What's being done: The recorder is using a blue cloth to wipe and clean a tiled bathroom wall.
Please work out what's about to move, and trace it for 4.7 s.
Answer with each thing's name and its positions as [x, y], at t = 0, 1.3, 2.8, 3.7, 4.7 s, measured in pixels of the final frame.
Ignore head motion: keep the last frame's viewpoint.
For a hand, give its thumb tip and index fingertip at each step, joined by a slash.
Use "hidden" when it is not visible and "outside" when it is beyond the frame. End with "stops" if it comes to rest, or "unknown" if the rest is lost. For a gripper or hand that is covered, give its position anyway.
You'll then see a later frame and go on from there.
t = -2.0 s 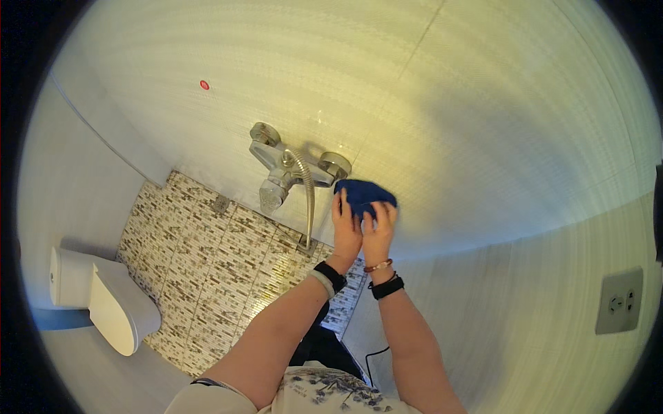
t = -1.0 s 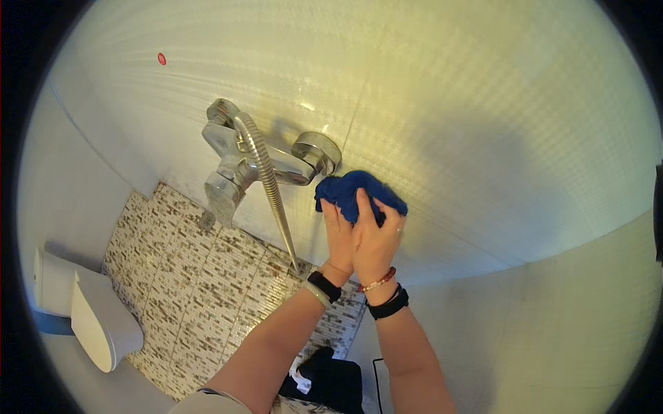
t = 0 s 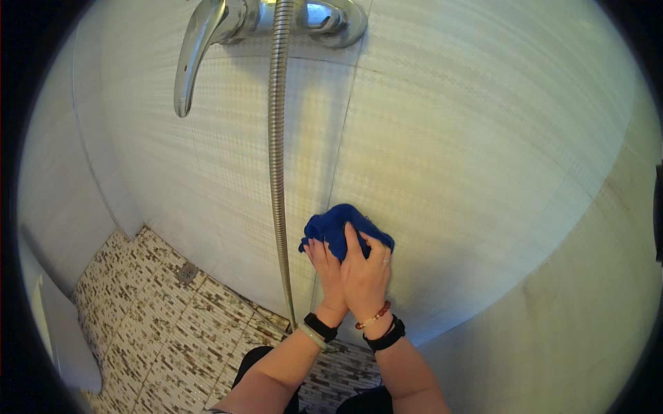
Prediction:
blue cleaning cloth: [345, 231] [426, 161] [493, 162] [499, 197] [513, 179]
left hand: [354, 257]/[331, 235] [414, 186]/[424, 149] [480, 185]/[506, 152] [474, 208]/[507, 193] [507, 206]/[524, 181]
right hand: [348, 252]/[350, 226] [416, 194]/[440, 153] [488, 194]/[520, 166] [495, 217]/[517, 194] [515, 199]/[542, 183]

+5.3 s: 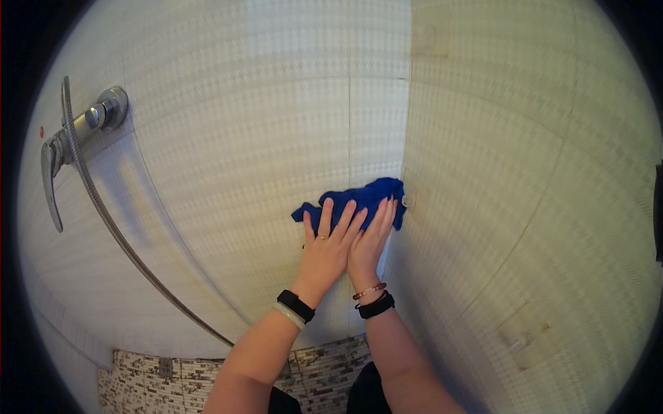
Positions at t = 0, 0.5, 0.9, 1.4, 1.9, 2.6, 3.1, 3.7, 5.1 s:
blue cleaning cloth: [354, 205] [336, 234] [332, 216] [293, 175] [292, 245] [237, 170] [251, 219] [227, 209] [247, 290]
left hand: [355, 239]/[362, 212] [332, 256]/[343, 235] [322, 233]/[334, 211] [289, 197]/[297, 171] [285, 263]/[293, 242] [230, 191]/[235, 161] [251, 235]/[247, 213] [223, 228]/[221, 199] [257, 301]/[241, 297]
right hand: [361, 222]/[385, 199] [338, 245]/[357, 228] [335, 231]/[353, 206] [309, 194]/[305, 169] [303, 259]/[299, 240] [257, 190]/[243, 165] [265, 229]/[251, 213] [252, 222]/[232, 202] [257, 301]/[244, 292]

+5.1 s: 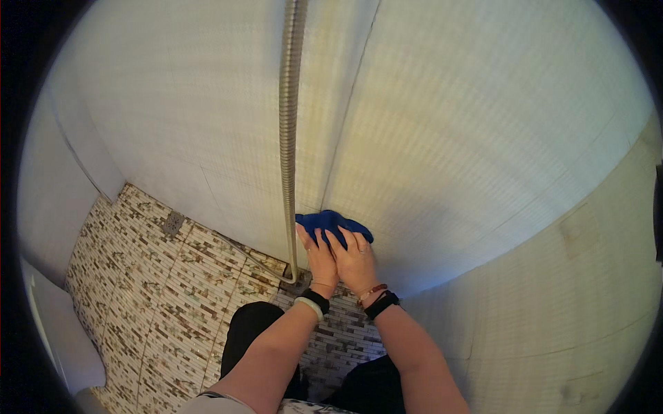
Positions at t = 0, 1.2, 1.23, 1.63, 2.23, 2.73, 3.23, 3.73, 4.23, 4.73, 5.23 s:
blue cleaning cloth: [331, 228] [366, 229] [366, 232] [365, 247] [364, 167] [407, 239] [399, 265] [476, 240] [415, 274] [422, 278] [530, 258]
left hand: [332, 242]/[318, 228] [364, 242]/[361, 227] [363, 244]/[361, 229] [357, 260]/[357, 241] [377, 188]/[331, 158] [404, 256]/[412, 241] [390, 283]/[401, 264] [460, 259]/[478, 244] [399, 286]/[414, 277] [400, 285]/[424, 281] [485, 262]/[522, 260]
right hand: [338, 253]/[330, 233] [376, 249]/[379, 240] [374, 251]/[378, 242] [371, 264]/[373, 253] [354, 202]/[362, 179] [411, 259]/[424, 250] [406, 280]/[417, 274] [472, 262]/[501, 249] [411, 281]/[434, 277] [419, 287]/[446, 281] [519, 267]/[550, 261]

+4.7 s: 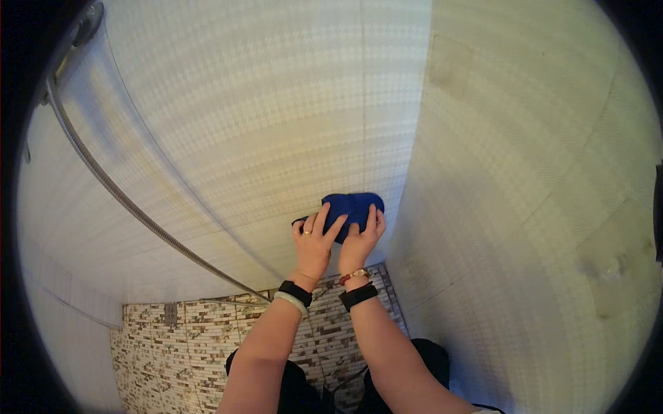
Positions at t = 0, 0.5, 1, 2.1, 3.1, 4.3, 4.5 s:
blue cleaning cloth: [347, 215] [381, 115] [385, 202] [373, 215] [354, 257] [312, 246] [316, 259]
left hand: [330, 233]/[344, 215] [346, 152]/[362, 120] [360, 232]/[368, 217] [338, 229]/[343, 224] [340, 259]/[341, 263] [297, 249]/[294, 249] [301, 263]/[299, 262]
right hand: [355, 225]/[374, 205] [382, 131]/[409, 102] [376, 211]/[402, 198] [367, 213]/[393, 209] [346, 260]/[366, 255] [314, 255]/[328, 240] [317, 268]/[329, 255]

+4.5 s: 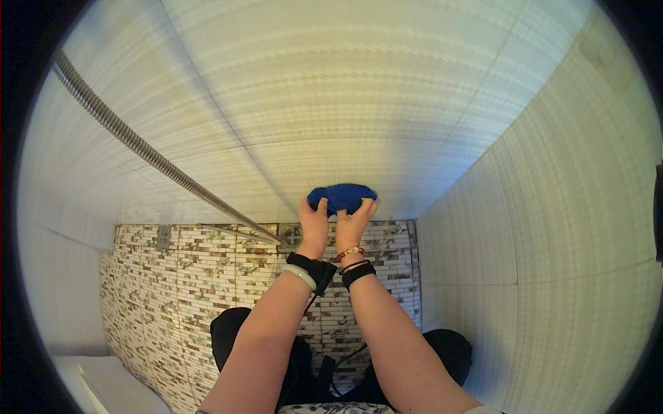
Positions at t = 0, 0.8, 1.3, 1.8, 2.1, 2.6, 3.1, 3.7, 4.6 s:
blue cleaning cloth: [342, 198] [305, 150] [315, 197] [307, 184] [275, 162] [303, 213] [323, 225] [353, 212] [390, 218]
left hand: [323, 199]/[320, 197] [298, 162]/[271, 150] [305, 207]/[290, 196] [288, 177]/[276, 178] [267, 171]/[244, 162] [294, 220]/[285, 213] [316, 226]/[313, 222] [336, 214]/[339, 210] [376, 227]/[380, 223]
right hand: [342, 208]/[359, 196] [316, 169]/[330, 151] [320, 205]/[330, 200] [307, 194]/[316, 184] [288, 180]/[298, 162] [308, 224]/[315, 212] [319, 233]/[332, 224] [356, 216]/[371, 213] [394, 218]/[398, 216]

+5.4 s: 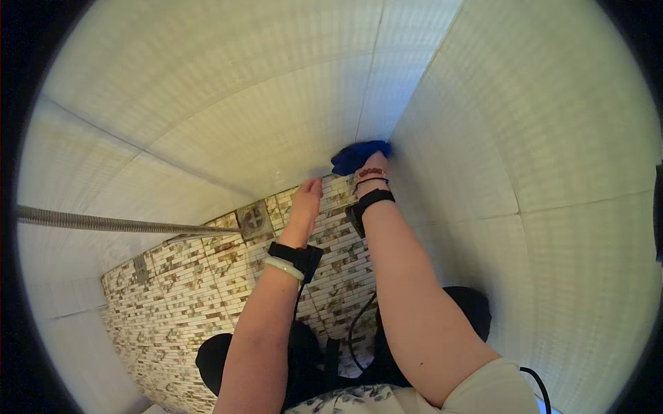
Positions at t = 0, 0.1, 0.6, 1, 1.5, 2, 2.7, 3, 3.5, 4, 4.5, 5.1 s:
blue cleaning cloth: [359, 156] [381, 152] [377, 134] [395, 39] hidden hidden hidden hidden hidden hidden hidden hidden
left hand: [322, 180]/[325, 180] [352, 172]/[352, 170] [357, 159]/[351, 149] [363, 60]/[355, 69] unknown
right hand: [362, 158]/[367, 157] [383, 158]/[388, 158] [393, 130]/[395, 124] [419, 36]/[409, 31] unknown

